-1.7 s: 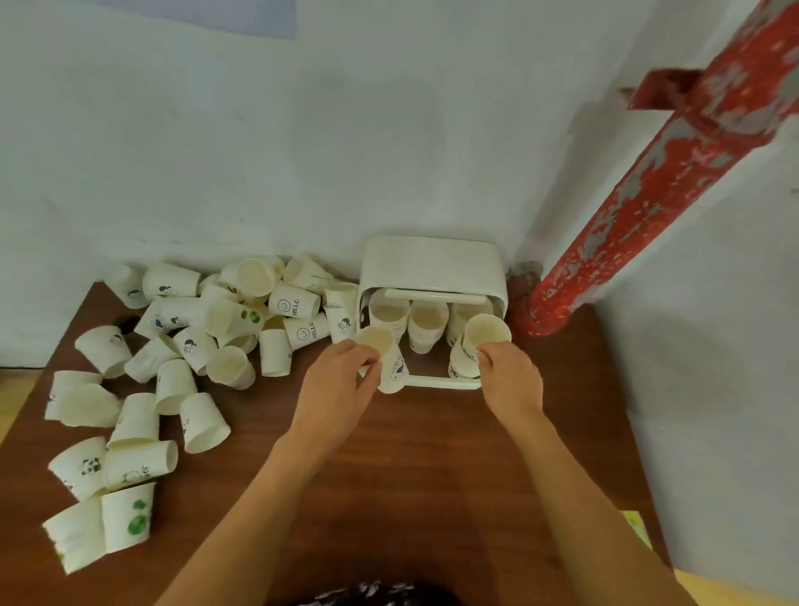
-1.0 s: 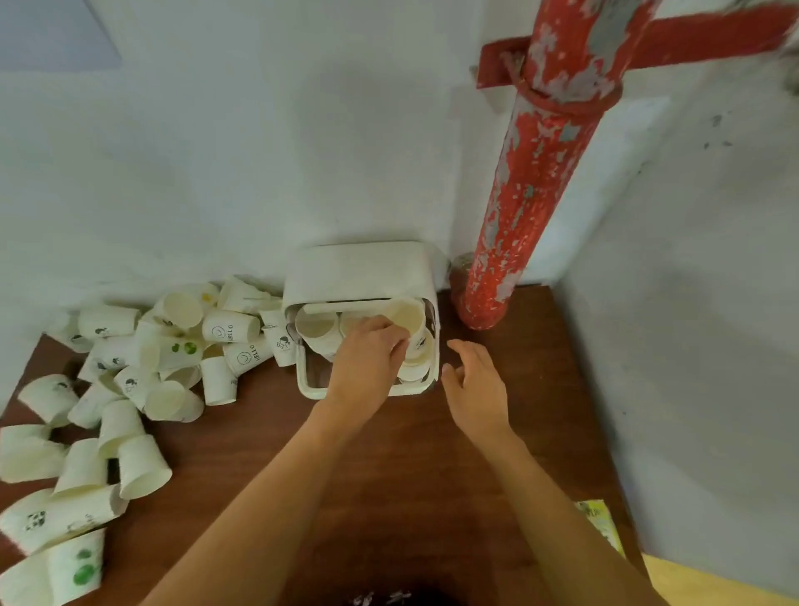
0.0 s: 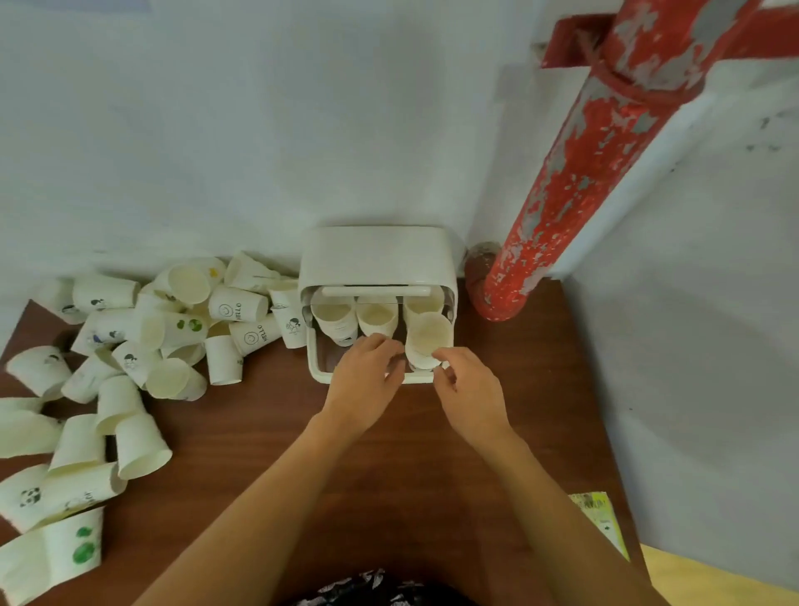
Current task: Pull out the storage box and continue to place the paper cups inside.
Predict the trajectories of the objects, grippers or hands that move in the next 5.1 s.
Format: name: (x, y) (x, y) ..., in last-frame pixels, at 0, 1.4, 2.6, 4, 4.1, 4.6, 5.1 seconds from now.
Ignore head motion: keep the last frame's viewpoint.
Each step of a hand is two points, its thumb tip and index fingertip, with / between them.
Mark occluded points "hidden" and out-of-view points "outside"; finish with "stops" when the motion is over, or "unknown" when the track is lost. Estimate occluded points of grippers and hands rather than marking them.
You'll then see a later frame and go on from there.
white paper cup: (142, 446) (125, 420) (251, 365) (425, 307) (430, 306) (430, 331) (430, 332)
white paper cup: (175, 380) (170, 377) (354, 354) (444, 336) (444, 336) hidden hidden
left hand: (400, 361)/(404, 350) (108, 428)/(113, 402) (242, 373)/(257, 361) (436, 326)/(436, 332) (442, 324)/(438, 332) (432, 349)/(435, 359) (346, 358)/(350, 349)
right hand: (439, 367)/(433, 350) (161, 410)/(163, 389) (359, 375)/(361, 360) (454, 345)/(448, 336) (458, 346)/(451, 332) (459, 350)/(454, 328) (405, 360)/(395, 349)

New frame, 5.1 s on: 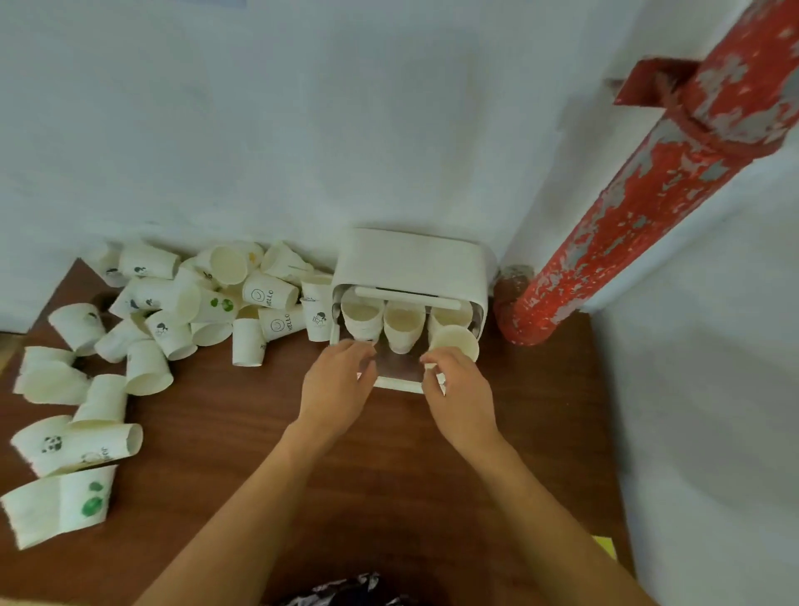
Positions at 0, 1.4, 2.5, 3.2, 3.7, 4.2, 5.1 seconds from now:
paper cup with green circles: (207, 305) (184, 305) (304, 346) (414, 321) (454, 341) stops
white paper cup with small print: (248, 342) (242, 345) (440, 343) (455, 343) hidden hidden hidden
left hand: (371, 359)/(375, 351) (168, 317)/(170, 315) (291, 354)/(295, 366) (418, 339)/(422, 340) (460, 361)/(459, 366) (462, 357)/(449, 323) (224, 376)/(228, 364)
right hand: (428, 371)/(420, 358) (228, 343)/(233, 318) (431, 365)/(434, 349) (450, 361)/(443, 361) (482, 360)/(485, 335) (469, 357)/(478, 332) (303, 386)/(295, 374)

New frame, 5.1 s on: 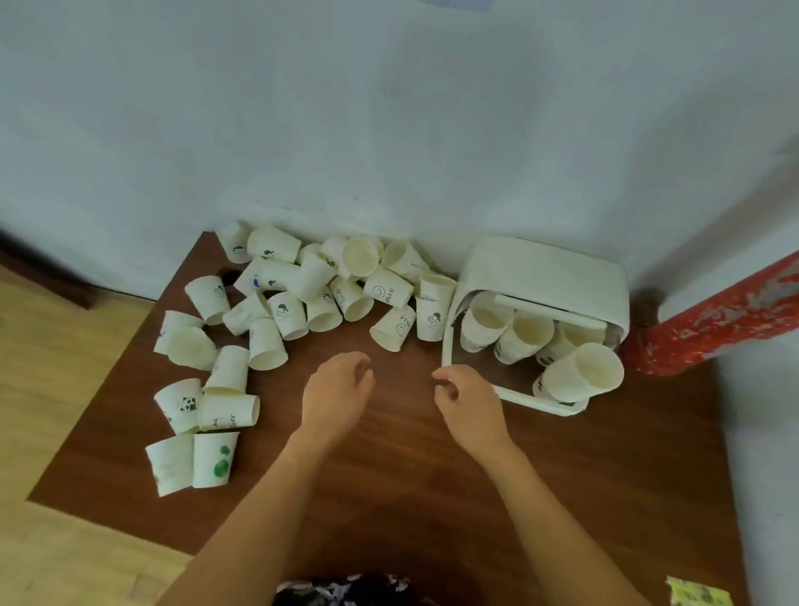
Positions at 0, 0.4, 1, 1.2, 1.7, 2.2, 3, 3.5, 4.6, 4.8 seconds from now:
white paper cup with line drawing: (228, 411) (246, 404) (272, 393) (290, 370) (311, 353) (412, 349) (472, 349) stops
paper cup with hello smiley: (393, 327) (393, 327) (393, 327) (390, 323) (392, 358) (492, 378) (511, 367) (516, 367) (507, 368) (507, 368)
white paper cup: (436, 290) (436, 290) (436, 290) (436, 290) (436, 290) (436, 290) (436, 290) (436, 290) (426, 300) (426, 305)
left hand: (368, 367)/(368, 355) (246, 388)/(236, 372) (259, 375)/(266, 355) (274, 361)/(279, 347) (296, 349)/(300, 346) (406, 356)/(413, 354) (474, 360)/(472, 372) (465, 359)/(469, 358) (319, 290)/(321, 272) (321, 295)/(321, 291)
right hand: (440, 387)/(431, 374) (347, 385)/(342, 377) (358, 346)/(358, 349) (381, 324)/(372, 330) (384, 367)/(388, 364) (484, 391)/(486, 385) (512, 382)/(506, 393) (502, 376)/(496, 369) (420, 306)/(420, 301) (418, 312)/(419, 309)

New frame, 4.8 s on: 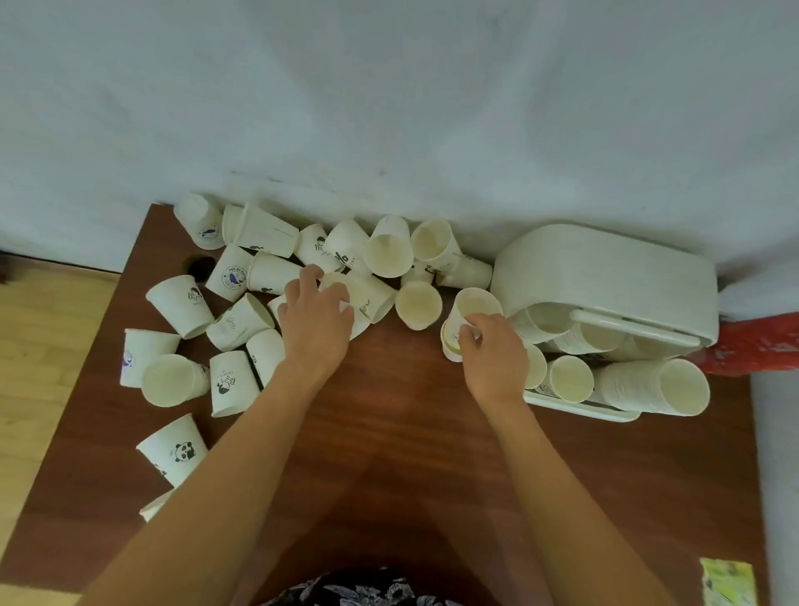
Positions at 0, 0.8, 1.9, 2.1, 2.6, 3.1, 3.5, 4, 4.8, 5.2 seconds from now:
white paper cup: (335, 287) (552, 361) (527, 366) (527, 366) (527, 366) hidden hidden hidden hidden hidden
white paper cup: (474, 311) (622, 387) (578, 379) (578, 379) (578, 379) (578, 379) hidden hidden hidden hidden
paper cup with hello smiley: (418, 304) (418, 304) (418, 304) (420, 312) (413, 338) (496, 345) (548, 360) (533, 361) stops
paper cup with cartoon figure: (452, 341) (452, 341) (452, 341) (452, 341) (467, 344) (558, 366) (601, 377) (577, 375) stops
left hand: (345, 309)/(343, 301) (560, 388)/(556, 382) (458, 362)/(460, 351) (431, 347)/(430, 321) (416, 357)/(421, 346) (501, 373)/(499, 362) (550, 383)/(552, 374) (536, 380)/(532, 389) (418, 307)/(418, 299) (413, 275)/(397, 260)
right hand: (470, 326)/(467, 318) (622, 412)/(606, 399) (525, 395)/(513, 384) (481, 379)/(470, 359) (476, 371)/(466, 359) (571, 393)/(566, 378) (612, 406)/(598, 392) (578, 398)/(566, 397) (486, 341)/(474, 331) (441, 279)/(430, 249)

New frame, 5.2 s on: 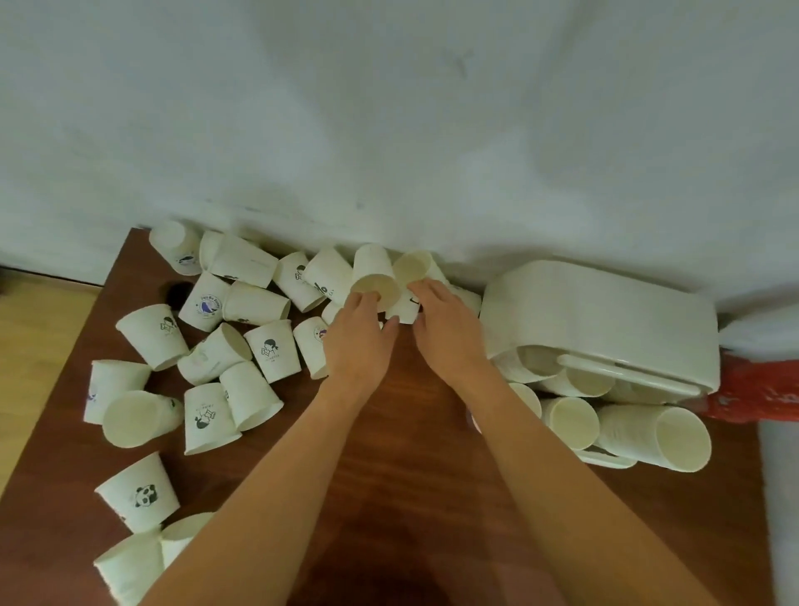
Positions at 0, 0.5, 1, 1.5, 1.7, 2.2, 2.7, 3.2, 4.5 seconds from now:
white paper cup: (373, 277) (370, 271) (395, 281) (392, 311) (425, 361) (557, 428) (549, 423) (549, 427) (457, 478)
paper cup with green print: (419, 272) (407, 297) (398, 343) (429, 357) (475, 383) (619, 441) (598, 431) (600, 440) (502, 513)
paper cup with green leaf print: (127, 566) (127, 566) (127, 566) (127, 566) (127, 566) (127, 566) (127, 566) (127, 566) (161, 565)
paper cup with green circles: (185, 535) (185, 535) (185, 535) (185, 535) (185, 535) (185, 535) (185, 535) (185, 535) (215, 545)
left hand: (393, 312)/(377, 294) (392, 312)/(392, 297) (395, 295)/(395, 306) (380, 317)/(388, 320) (417, 364)/(420, 368) (550, 437)/(544, 427) (537, 431)/(531, 440) (527, 436)/(529, 425) (134, 583)/(134, 544)
right hand: (423, 315)/(411, 283) (408, 331)/(407, 299) (406, 358)/(403, 324) (431, 379)/(427, 377) (475, 404)/(470, 395) (612, 462)/(599, 440) (580, 446)/(569, 445) (566, 451)/(558, 432) (179, 592)/(194, 537)

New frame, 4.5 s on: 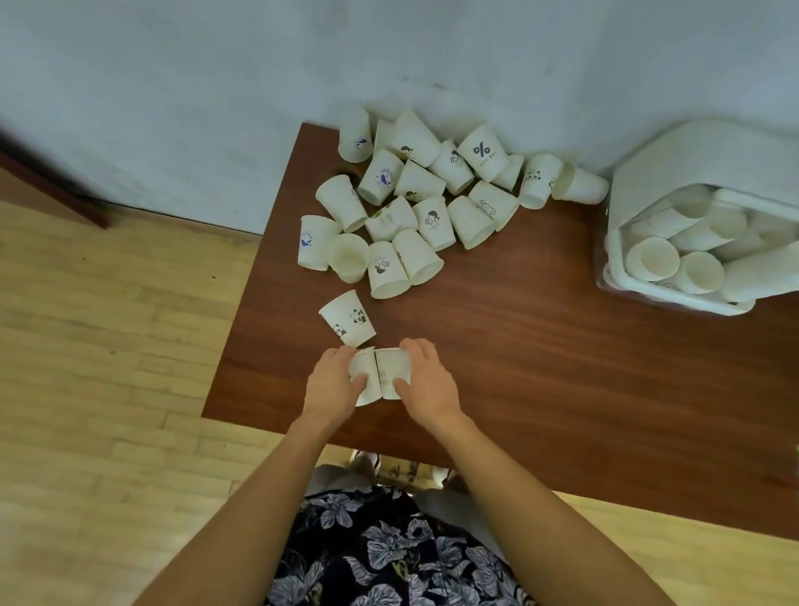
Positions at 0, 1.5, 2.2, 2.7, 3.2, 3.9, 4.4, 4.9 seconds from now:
paper cup with green leaf print: (363, 376) (676, 247) (655, 258) stops
paper cup with green circles: (393, 372) (712, 264) (689, 273) (700, 275) stops
paper cup with panda: (348, 319) (348, 319) (348, 319) (348, 319) (332, 298) (360, 303) (445, 262) (638, 242)
white paper cup with line drawing: (417, 256) (417, 256) (417, 256) (417, 256) (417, 256) (430, 257) (532, 269) (720, 266)
left hand: (365, 370)/(355, 347) (709, 256)/(693, 265) (679, 266)/(677, 262) (504, 288)/(501, 278) (343, 309)/(325, 277) (356, 278)/(349, 292) (450, 259)/(446, 266) (663, 254)/(652, 262)
right hand: (398, 380)/(401, 344) (748, 277)/(730, 272) (705, 284)/(690, 281) (572, 290)/(556, 284) (443, 302)/(431, 299) (434, 264)/(437, 263) (545, 278)/(545, 265) (737, 284)/(730, 270)

